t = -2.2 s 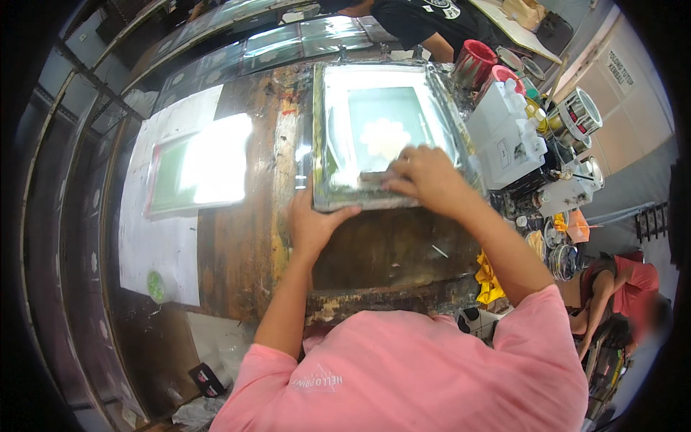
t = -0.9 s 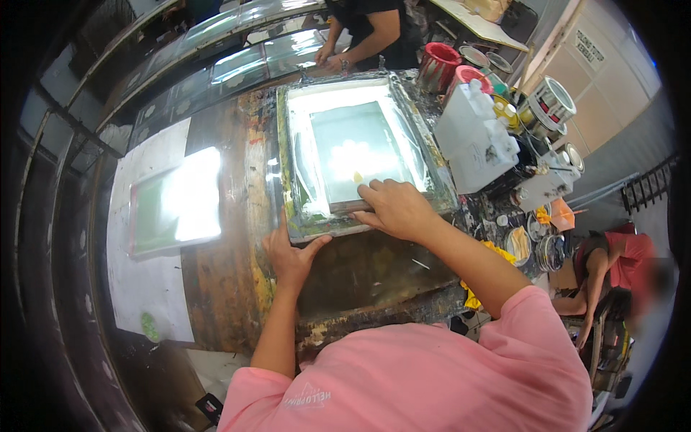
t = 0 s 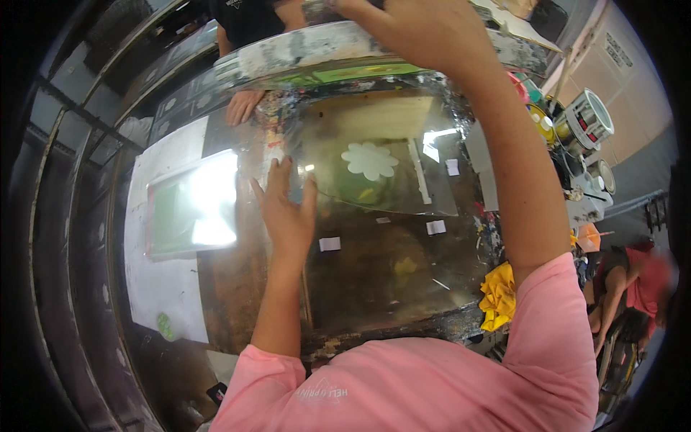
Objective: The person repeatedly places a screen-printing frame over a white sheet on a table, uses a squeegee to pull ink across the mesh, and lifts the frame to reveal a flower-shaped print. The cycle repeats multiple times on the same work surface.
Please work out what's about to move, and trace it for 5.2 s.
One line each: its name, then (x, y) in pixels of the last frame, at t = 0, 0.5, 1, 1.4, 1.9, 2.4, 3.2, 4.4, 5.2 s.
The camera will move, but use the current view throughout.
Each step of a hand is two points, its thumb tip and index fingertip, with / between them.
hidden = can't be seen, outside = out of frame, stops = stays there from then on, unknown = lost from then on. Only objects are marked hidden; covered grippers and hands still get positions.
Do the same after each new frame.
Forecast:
screen-printing frame: (367, 52) (347, 71) (341, 85) (340, 70) (363, 77) (363, 70) (378, 163) (385, 160) (358, 49)
wooden squeegee: (351, 5) (365, 37) (368, 48) (366, 35) hidden hidden (385, 233) (383, 220) (346, 10)
clear plastic sheet: (373, 162) (196, 206) (119, 198) (119, 198) (119, 198) hidden hidden hidden hidden
clear plastic sheet: hidden hidden (152, 258) (234, 250) (378, 189) (373, 192) hidden hidden (336, 153)
left hand: (311, 186)/(284, 169) (201, 199)/(176, 186) (224, 230)/(217, 222) (332, 223)/(310, 200) (444, 249)/(416, 195) (444, 242)/(416, 190) (354, 261)/(312, 227) (345, 244)/(300, 213) (323, 200)/(291, 179)
right hand: (336, 2)/(376, 21) (354, 38)/(386, 29) (357, 48)/(393, 40) (344, 35)/(386, 32) (326, 23)/(382, 35) (324, 27)/(383, 30) (382, 240)/(387, 218) (378, 229)/(392, 206) (337, 6)/(384, 17)

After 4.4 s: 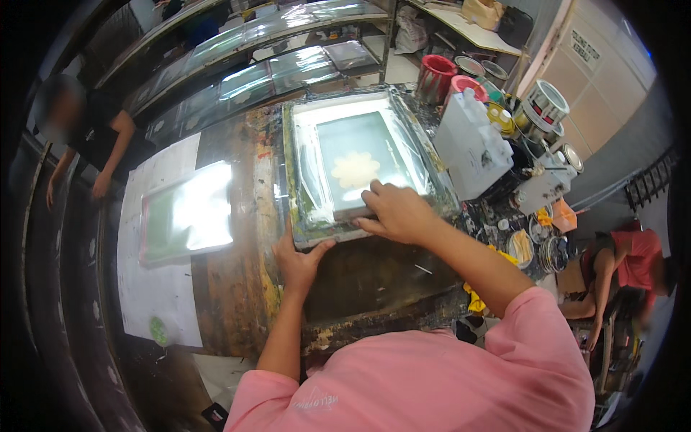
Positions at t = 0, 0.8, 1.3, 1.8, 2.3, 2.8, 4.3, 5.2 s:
screen-printing frame: (362, 160) (335, 63) (308, 81) (326, 97) (340, 88) (340, 73) (336, 105) (355, 168)
wooden squeegee: (364, 213) (326, 33) (335, 46) (344, 70) (332, 58) hidden (334, 73) (356, 138)
clear plastic sheet: hidden (324, 95) (208, 196) (125, 201) (125, 201) (125, 201) hidden hidden
clear plastic sheet: hidden hidden hidden (185, 215) (312, 189) (349, 190) (356, 183) hidden
left hand: (331, 238)/(288, 213) (309, 198)/(280, 182) (198, 216)/(181, 209) (209, 223)/(208, 221) (387, 240)/(356, 194) (432, 236)/(401, 192) (355, 184)/(321, 172) (341, 261)/(295, 225)
right hand: (360, 220)/(371, 200) (320, 30)/(355, 38) (325, 43)/(354, 42) (332, 65)/(362, 59) (319, 58)/(358, 63) (311, 35)/(355, 42) (323, 79)/(365, 76) (339, 150)/(347, 140)

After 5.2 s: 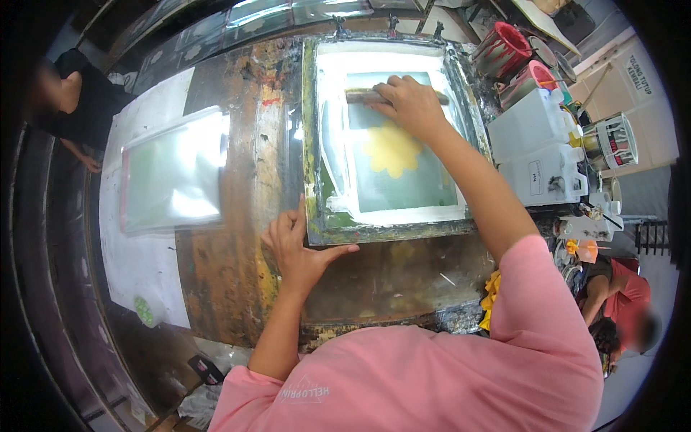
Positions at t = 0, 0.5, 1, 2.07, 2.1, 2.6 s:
screen-printing frame: (391, 138) (393, 133) (416, 133) (386, 55) (383, 56) (375, 44)
wooden squeegee: (395, 97) (399, 93) (416, 165) (437, 17) (435, 18) (444, 2)
clear plastic sheet: hidden hidden hidden (191, 172) (186, 173) (151, 179)
left hand: (355, 250)/(303, 199) (343, 235)/(297, 195) (328, 196)/(282, 157) (145, 216)/(135, 203) (140, 218)/(129, 207) (225, 190)/(214, 169)
right hand: (372, 108)/(382, 96) (375, 103)/(384, 91) (409, 174)/(435, 146) (427, 8)/(478, 25) (425, 10)/(479, 27) outside/(475, 10)

